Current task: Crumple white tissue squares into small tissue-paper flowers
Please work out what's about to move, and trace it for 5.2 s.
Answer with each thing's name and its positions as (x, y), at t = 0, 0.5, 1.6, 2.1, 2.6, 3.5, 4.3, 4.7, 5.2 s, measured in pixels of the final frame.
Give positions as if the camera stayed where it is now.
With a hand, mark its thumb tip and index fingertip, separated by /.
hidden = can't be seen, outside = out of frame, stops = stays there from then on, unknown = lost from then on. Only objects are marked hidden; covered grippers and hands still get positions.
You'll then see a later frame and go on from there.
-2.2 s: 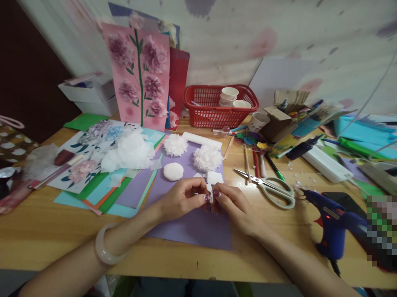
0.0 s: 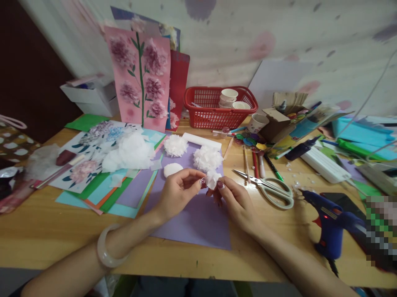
thin white tissue squares: hidden hidden (198, 174) (196, 167) hidden hidden (200, 175) (193, 165) hidden
left hand: (203, 181)/(204, 178) (205, 184)/(204, 168) (198, 175)/(190, 167) (191, 170)/(195, 173) (207, 191)/(213, 182) (208, 191)/(201, 191) (197, 176)/(195, 179) (187, 170)/(191, 169) (203, 188)/(213, 183)
right hand: (218, 183)/(212, 197) (214, 189)/(209, 199) (216, 185)/(219, 197) (217, 179)/(220, 193) (216, 181)/(209, 193) (213, 185)/(211, 195) (215, 184)/(214, 191) (222, 185)/(223, 188) (215, 185)/(213, 191)

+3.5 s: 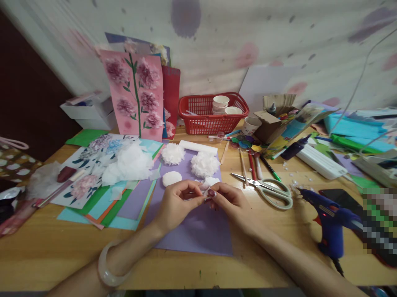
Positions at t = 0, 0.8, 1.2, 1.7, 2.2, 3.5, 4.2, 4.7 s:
small stack of white tissue squares: (208, 191) (206, 186) (211, 183) (208, 190) (205, 190) (205, 189) (205, 185) (204, 191)
thin white tissue squares: hidden (197, 182) (190, 172) hidden hidden (199, 192) (200, 184) (186, 172)
left hand: (206, 197)/(199, 198) (194, 183)/(192, 186) (184, 178)/(188, 176) (201, 195)/(209, 189) (203, 192)/(199, 194) (197, 187)/(201, 190) (204, 189)/(202, 177) (184, 171)/(178, 168)
right hand: (209, 191)/(208, 201) (212, 190)/(212, 197) (219, 190)/(220, 193) (212, 191)/(210, 197) (212, 192)/(207, 199) (209, 194)/(209, 199) (208, 195)/(208, 201) (211, 196)/(212, 203)

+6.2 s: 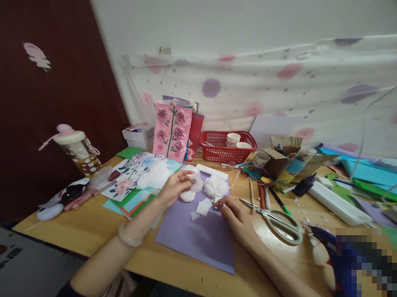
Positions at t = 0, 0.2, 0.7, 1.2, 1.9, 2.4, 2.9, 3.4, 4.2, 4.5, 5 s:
small stack of white tissue squares: (217, 202) (218, 203) (229, 199) (225, 200) (214, 204) (217, 203) (208, 199) (212, 207) (216, 204) stops
thin white tissue squares: (195, 179) (166, 170) hidden hidden hidden hidden hidden hidden hidden hidden hidden
left hand: (196, 182)/(193, 174) (167, 163)/(165, 160) (204, 207)/(200, 203) (202, 206)/(198, 205) (209, 206)/(206, 210) (206, 205)/(208, 193) (211, 206)/(204, 208) (212, 212)/(205, 214) (207, 206)/(206, 195) stops
right hand: (220, 204)/(217, 211) (222, 201)/(219, 209) (233, 194)/(226, 199) (229, 196)/(223, 202) (216, 205)/(214, 215) (218, 204)/(214, 213) (220, 205)/(224, 214) (213, 210)/(214, 218) (219, 206)/(219, 217) (219, 206)/(218, 214) (220, 204)/(220, 213)

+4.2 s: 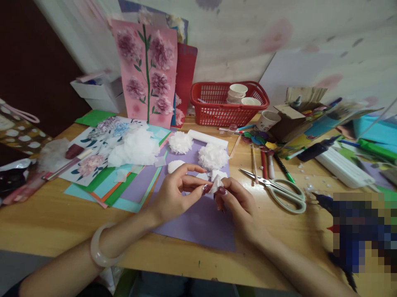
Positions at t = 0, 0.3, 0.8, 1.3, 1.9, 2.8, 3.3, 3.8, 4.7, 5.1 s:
left hand: (205, 189)/(203, 174) (206, 192)/(205, 172) (205, 189)/(204, 171) (208, 190)/(203, 168) (206, 192)/(203, 164) (208, 190)/(202, 162) (207, 189)/(212, 188) stops

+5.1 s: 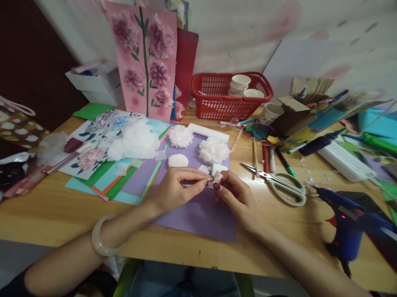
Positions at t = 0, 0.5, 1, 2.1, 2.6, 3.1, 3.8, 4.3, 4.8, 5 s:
thin white tissue squares: hidden hidden hidden hidden hidden hidden (194, 160) (206, 174) hidden hidden
left hand: (206, 182)/(214, 183) (206, 182)/(214, 183) (204, 180)/(209, 182) (200, 178)/(205, 182) (202, 179)/(213, 179) (213, 190)/(213, 169) (189, 164)/(188, 166) (198, 174)/(205, 181) (202, 181)/(219, 177) (204, 183)/(221, 177)

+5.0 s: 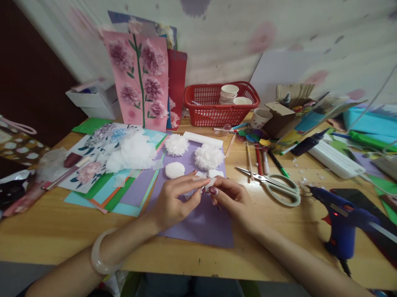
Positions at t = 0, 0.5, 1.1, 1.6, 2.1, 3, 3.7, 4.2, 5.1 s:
thin white tissue squares: hidden hidden hidden (191, 168) (201, 188) (201, 186) (184, 167) (115, 138) hidden
left hand: (199, 189)/(214, 182) (199, 187)/(212, 182) (203, 190)/(211, 182) (186, 167)/(184, 164) (196, 185)/(210, 182) (201, 182)/(211, 180) (184, 160)/(186, 157) (124, 138)/(123, 129) (205, 187)/(200, 188)
right hand: (211, 189)/(207, 195) (209, 192)/(205, 194) (209, 190)/(209, 195) (211, 189)/(214, 193) (212, 191)/(207, 192) (209, 186)/(206, 189) (216, 188)/(217, 192) (213, 184)/(217, 198) (212, 186)/(205, 196)

